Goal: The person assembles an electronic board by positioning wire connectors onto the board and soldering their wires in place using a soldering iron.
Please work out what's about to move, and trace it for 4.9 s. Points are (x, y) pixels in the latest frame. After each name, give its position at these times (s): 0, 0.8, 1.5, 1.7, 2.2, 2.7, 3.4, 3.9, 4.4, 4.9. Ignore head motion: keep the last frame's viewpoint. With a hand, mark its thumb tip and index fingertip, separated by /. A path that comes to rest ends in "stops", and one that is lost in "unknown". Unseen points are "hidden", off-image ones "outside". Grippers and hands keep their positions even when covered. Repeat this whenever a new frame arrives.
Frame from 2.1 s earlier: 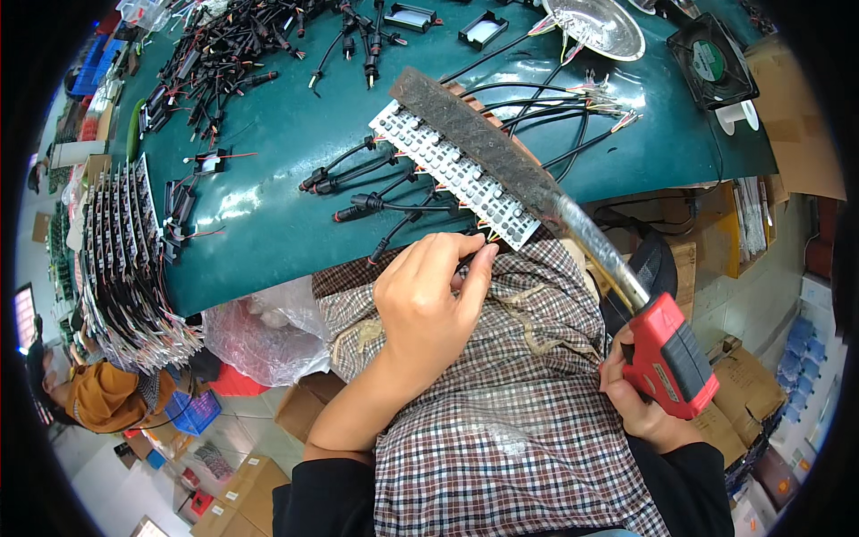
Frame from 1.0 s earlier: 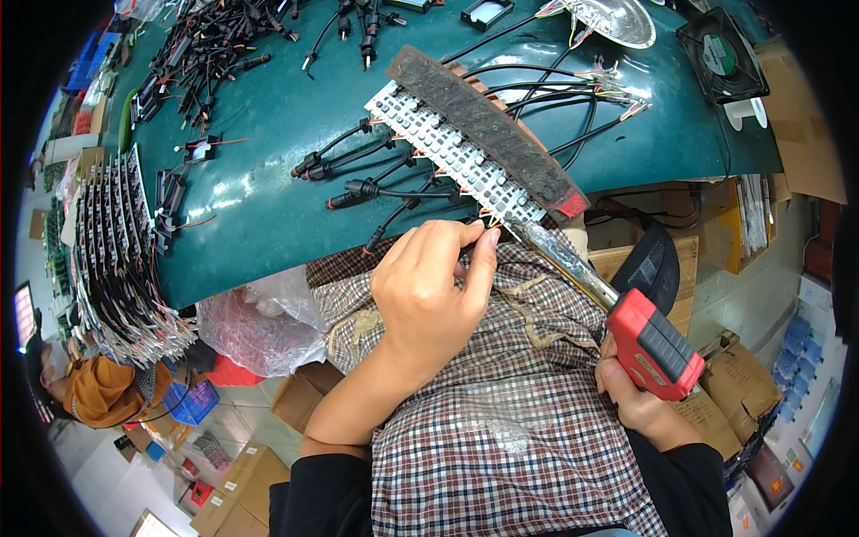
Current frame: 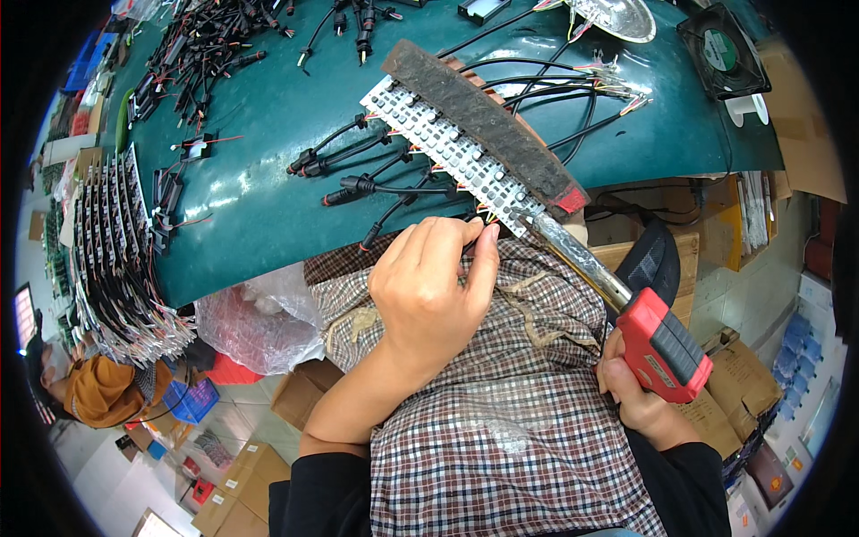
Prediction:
black connector cable: (467, 248) (457, 251) (459, 250) (458, 250) (456, 251) (456, 256) hidden hidden hidden (445, 253)

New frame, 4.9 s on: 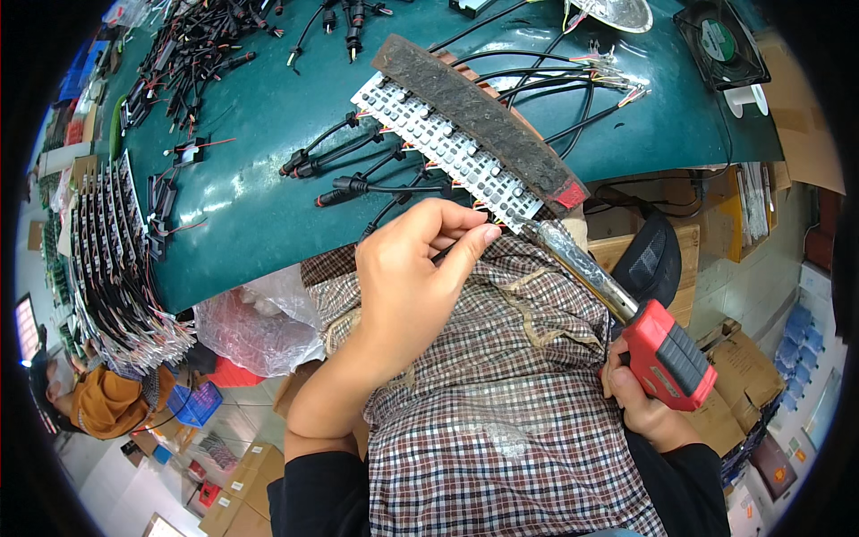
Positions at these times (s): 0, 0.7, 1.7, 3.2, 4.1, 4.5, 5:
red soldering gun: (654, 342) (646, 340) (646, 344) (645, 350) (634, 344) (637, 345) (670, 345)
left hand: (490, 234)/(476, 225) (492, 237)/(481, 227) (489, 237)/(479, 234) (473, 241)/(486, 227) stops

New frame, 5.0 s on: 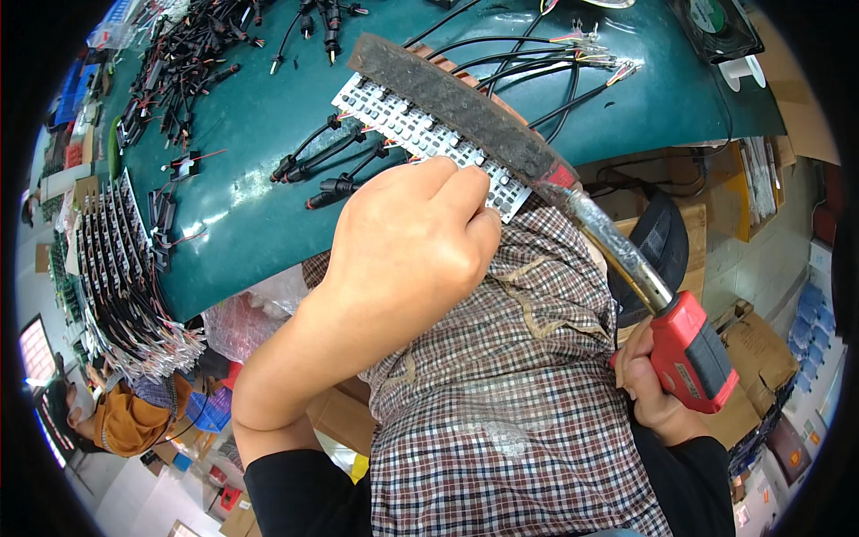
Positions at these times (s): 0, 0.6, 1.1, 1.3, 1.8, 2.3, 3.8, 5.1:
red soldering gun: (682, 337) (707, 289) (710, 263) (710, 266) (707, 258) (642, 237) (630, 239) (576, 236)
black housing with red wire: (184, 166) (184, 166) (177, 164) (173, 163) (164, 160) (231, 169) stops
left hand: (464, 238)/(482, 217) (480, 243)/(487, 217) (228, 164)/(215, 139) (227, 149)/(212, 125) (219, 133)/(213, 137) (349, 124)/(341, 125) (350, 128)/(338, 131) (349, 132)/(334, 137)
right hand: (621, 366)/(625, 364) (661, 319)/(656, 292) (666, 299)/(654, 267) (665, 303)/(655, 274) (633, 306)/(632, 278) (569, 309)/(568, 287) (557, 321)/(558, 278) (524, 295)/(535, 256)

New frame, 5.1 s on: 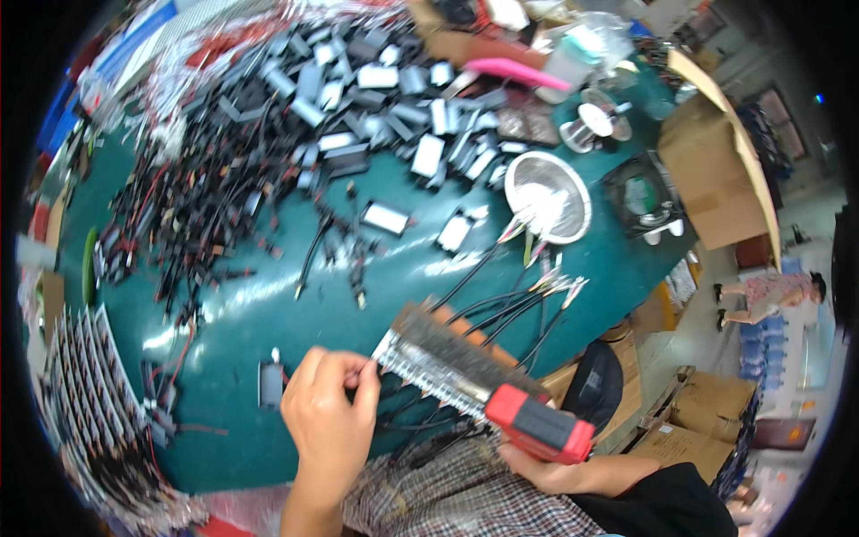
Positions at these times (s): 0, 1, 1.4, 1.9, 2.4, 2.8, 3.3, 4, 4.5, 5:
red soldering gun: (523, 416) (547, 413) (537, 413) (536, 412) (554, 402) (560, 390) (559, 392) (557, 395) (560, 402) (552, 417)
black housing with red wire: (168, 396) (168, 396) (168, 396) (168, 396) (168, 396) (168, 396) (185, 392) (213, 385) (255, 386) (299, 385)
left hand: (370, 364)/(363, 372) (366, 361)/(362, 362) (367, 356)/(359, 362) (368, 355)/(359, 362) (374, 356)/(364, 364) (228, 343)/(220, 345) (222, 369)/(204, 367) (223, 347)/(215, 345) (355, 373)/(347, 375) (385, 373)/(377, 381)
right hand: (496, 455)/(500, 433) (508, 456)/(507, 439) (503, 458)/(498, 438) (502, 458)/(499, 439) (517, 446)/(514, 419) (528, 432)/(521, 399) (526, 432)/(522, 403) (523, 435)/(521, 411) (523, 444)/(522, 415) (518, 460)/(512, 441)

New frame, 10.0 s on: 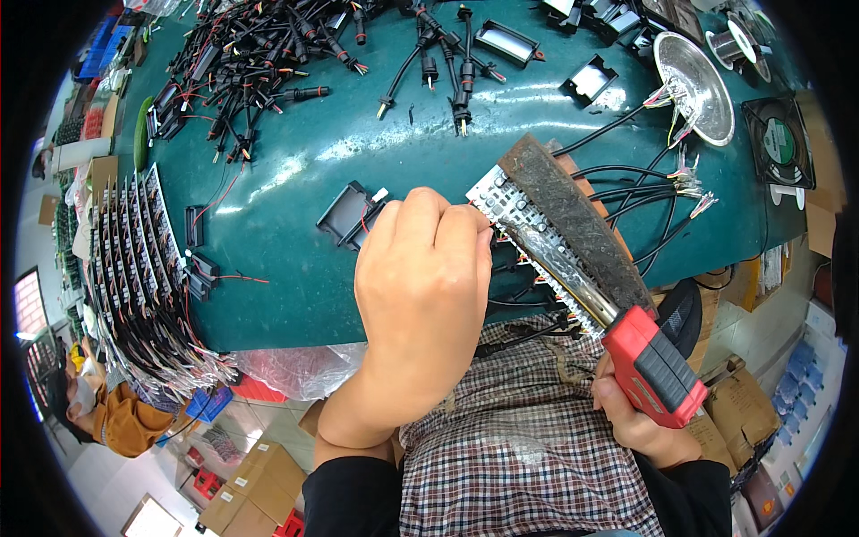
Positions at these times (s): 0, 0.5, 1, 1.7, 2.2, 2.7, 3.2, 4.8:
red soldering gun: (643, 353) (648, 355) (667, 340) (671, 331) (670, 349) (651, 366) (643, 363) (644, 368)
black housing with red wire: (196, 226) (196, 226) (196, 226) (184, 233) (245, 254) (367, 293) (372, 290) (364, 277)
left hand: (474, 232)/(471, 229) (470, 231)/(468, 227) (480, 223)/(473, 209) (243, 182)/(230, 182) (421, 250)/(402, 243) (495, 249)/(481, 246) stops
right hand: (589, 391)/(592, 367) (592, 392)/(594, 367) (611, 378)/(613, 349) (625, 371)/(627, 329) (611, 387)/(612, 368) (601, 400)/(606, 380) (595, 398)/(597, 373) (598, 404)/(600, 383)

